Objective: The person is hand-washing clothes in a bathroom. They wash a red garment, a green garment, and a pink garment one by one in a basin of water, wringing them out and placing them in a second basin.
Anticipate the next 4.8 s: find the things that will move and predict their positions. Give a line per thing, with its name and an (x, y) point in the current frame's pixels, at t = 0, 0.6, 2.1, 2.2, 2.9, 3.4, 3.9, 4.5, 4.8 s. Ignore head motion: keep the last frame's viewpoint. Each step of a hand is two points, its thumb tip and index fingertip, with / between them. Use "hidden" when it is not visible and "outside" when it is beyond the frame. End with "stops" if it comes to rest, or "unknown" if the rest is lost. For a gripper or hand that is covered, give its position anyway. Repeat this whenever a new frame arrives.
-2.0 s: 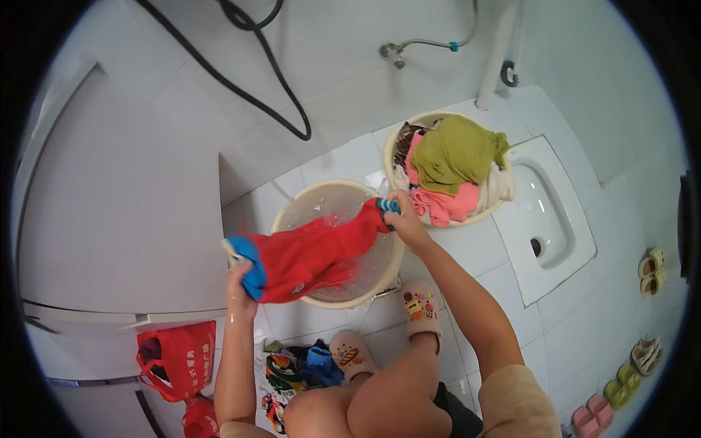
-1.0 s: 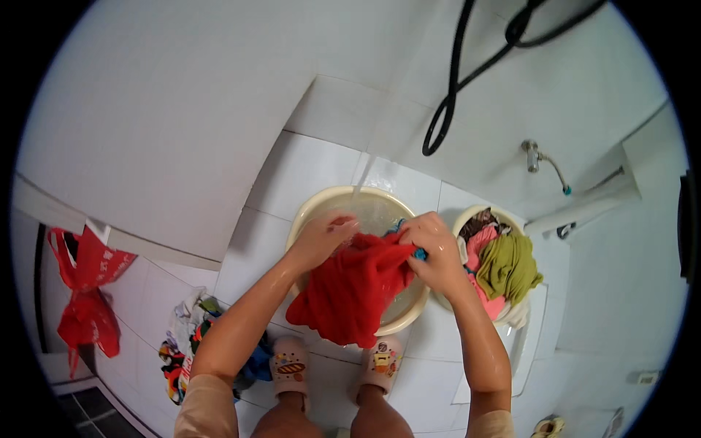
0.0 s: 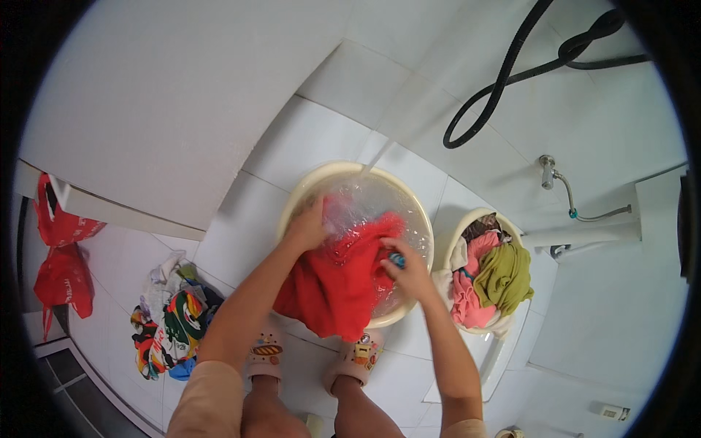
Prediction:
red jacket with blue striped cuffs: (337, 283) (362, 297) (358, 273) (360, 274) (382, 278) (378, 278) (360, 274) (355, 269) (352, 265)
left hand: (326, 223)/(326, 205) (358, 201)/(366, 165) (344, 201)/(339, 190) (349, 208)/(340, 189) (343, 189)/(353, 202) (340, 187)/(351, 197) (348, 189)/(354, 189) (346, 181)/(347, 180) (344, 180)/(350, 181)
right hand: (384, 264)/(384, 243) (560, 287)/(560, 270) (363, 214)/(365, 215) (368, 215)/(371, 213) (336, 206)/(340, 214) (351, 195)/(350, 206) (374, 200)/(371, 198) (374, 195)/(375, 192) (370, 192)/(372, 190)

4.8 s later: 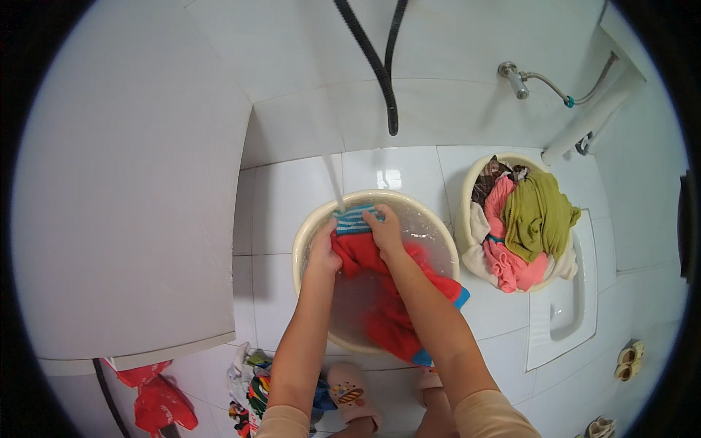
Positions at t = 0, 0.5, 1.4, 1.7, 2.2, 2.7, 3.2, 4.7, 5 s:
red jacket with blue striped cuffs: (386, 287) (388, 290) (397, 297) (387, 296) (390, 301) (392, 298) (399, 297) (362, 291) (363, 294)
left hand: (335, 217)/(343, 214) (326, 216)/(338, 211) (338, 226)/(340, 214) (341, 228)/(330, 220) (346, 247)/(340, 245) (342, 238)/(339, 234) (311, 244)/(325, 243) (218, 205)/(281, 192) (181, 216)/(203, 216)
right hand: (364, 213)/(366, 209) (363, 212)/(368, 203) (382, 223)/(384, 208) (370, 234)/(366, 212) (372, 239)/(387, 217) (367, 223)/(374, 211) (321, 269)/(321, 253) (366, 249)/(340, 265) (418, 327)/(387, 286)

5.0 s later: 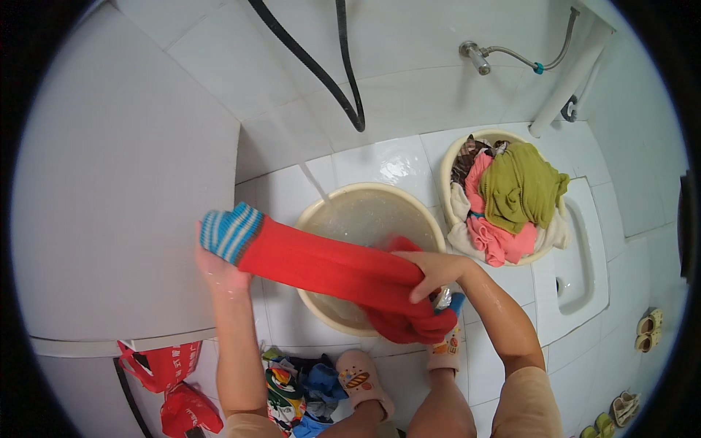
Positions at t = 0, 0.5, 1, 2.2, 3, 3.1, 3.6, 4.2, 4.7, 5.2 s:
red jacket with blue striped cuffs: (350, 274) (397, 265) (365, 263) (386, 270) (371, 261) (371, 273) (413, 292) (383, 271) (374, 258) (397, 265)
left hand: (195, 222)/(213, 220) (327, 245)/(345, 240) (320, 239)/(347, 233) (311, 248)/(330, 238) (378, 310)/(363, 275) (387, 313)/(369, 277) (371, 297)/(367, 269) (362, 248)/(360, 245) (344, 234)/(363, 224) (376, 232)/(378, 224)
right hand: (408, 303)/(379, 268) (390, 247)/(380, 231) (322, 301)/(326, 292) (331, 252)/(338, 250) (426, 301)/(411, 284) (423, 289)/(413, 269) (594, 208)/(580, 95) (399, 251)/(400, 231) (366, 310)/(359, 292) (402, 210)/(407, 207)

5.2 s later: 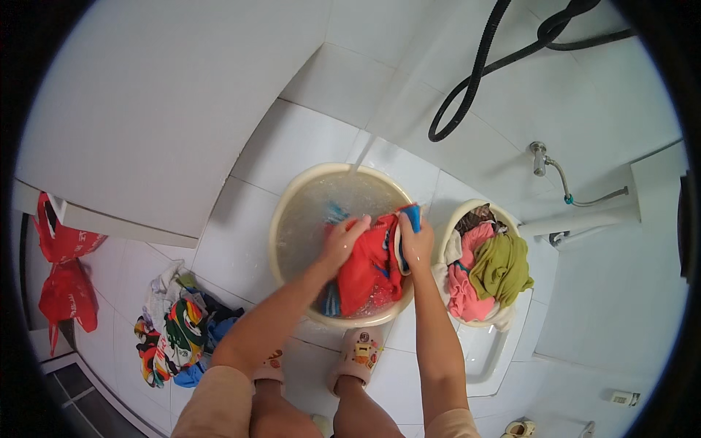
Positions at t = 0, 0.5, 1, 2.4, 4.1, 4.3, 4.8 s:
red jacket with blue striped cuffs: (367, 263) (360, 271) (435, 311) (371, 278) (384, 282) (444, 346) (358, 287)
left hand: (374, 223)/(371, 216) (347, 263)/(350, 222) (598, 209)/(600, 144) (384, 189)/(361, 182) (375, 170)/(375, 138) unknown
right hand: (402, 218)/(404, 218) (383, 250)/(384, 239) (629, 208)/(636, 174) (400, 247)/(404, 211) (458, 197)/(445, 171) (681, 265)/(636, 103) (360, 257)/(375, 225)

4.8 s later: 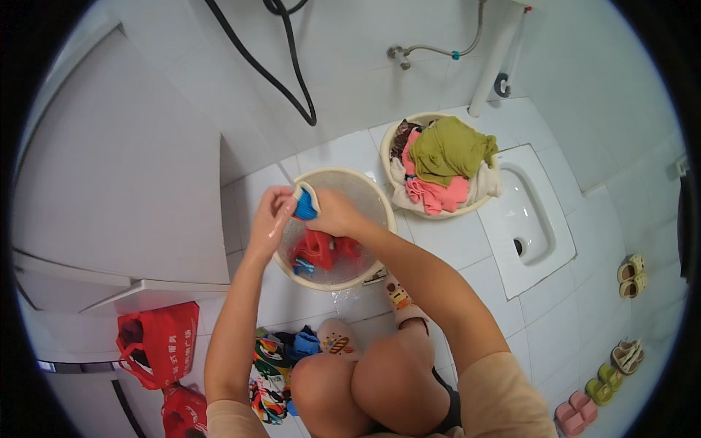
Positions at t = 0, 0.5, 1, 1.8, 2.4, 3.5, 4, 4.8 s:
red jacket with blue striped cuffs: (321, 243) (353, 235) (339, 211) (597, 304) (596, 255) (561, 291) (568, 254) (579, 273)
left hand: (297, 202)/(293, 198) (346, 255)/(339, 250) (303, 213)/(303, 218) (524, 261)/(535, 226) (556, 316)/(572, 309) (525, 239)/(546, 219) (545, 305)/(545, 297) (557, 311)/(561, 317)
right hand: (307, 226)/(303, 202) (359, 241)/(355, 234) (307, 169)/(299, 126) unknown

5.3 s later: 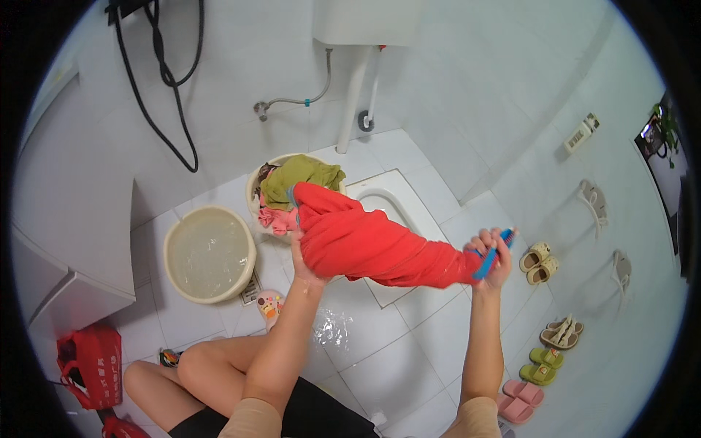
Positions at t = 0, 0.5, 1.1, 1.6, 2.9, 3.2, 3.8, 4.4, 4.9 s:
red jacket with blue striped cuffs: (378, 246) (395, 254) (339, 221) (111, 335) (150, 376) stops
olive green garment: (300, 176) (300, 176) (300, 176) (300, 176) (280, 180) (211, 148) (198, 255) (219, 259) (188, 250)
left hand: (299, 227)/(328, 212) (393, 322)/(397, 309) (332, 306)/(333, 294) (155, 410)/(147, 396) (194, 319)/(193, 309) (177, 259)/(163, 231) (219, 296)/(208, 267) (229, 290)/(222, 288) (197, 256)/(193, 248)
right hand: (498, 240)/(496, 238) (423, 189)/(426, 189) (376, 160)/(388, 150) (87, 313)/(80, 298) (295, 171)/(302, 158) (222, 96)/(236, 92) (227, 273)/(218, 242) (235, 263)/(235, 251) (211, 248)/(210, 237)

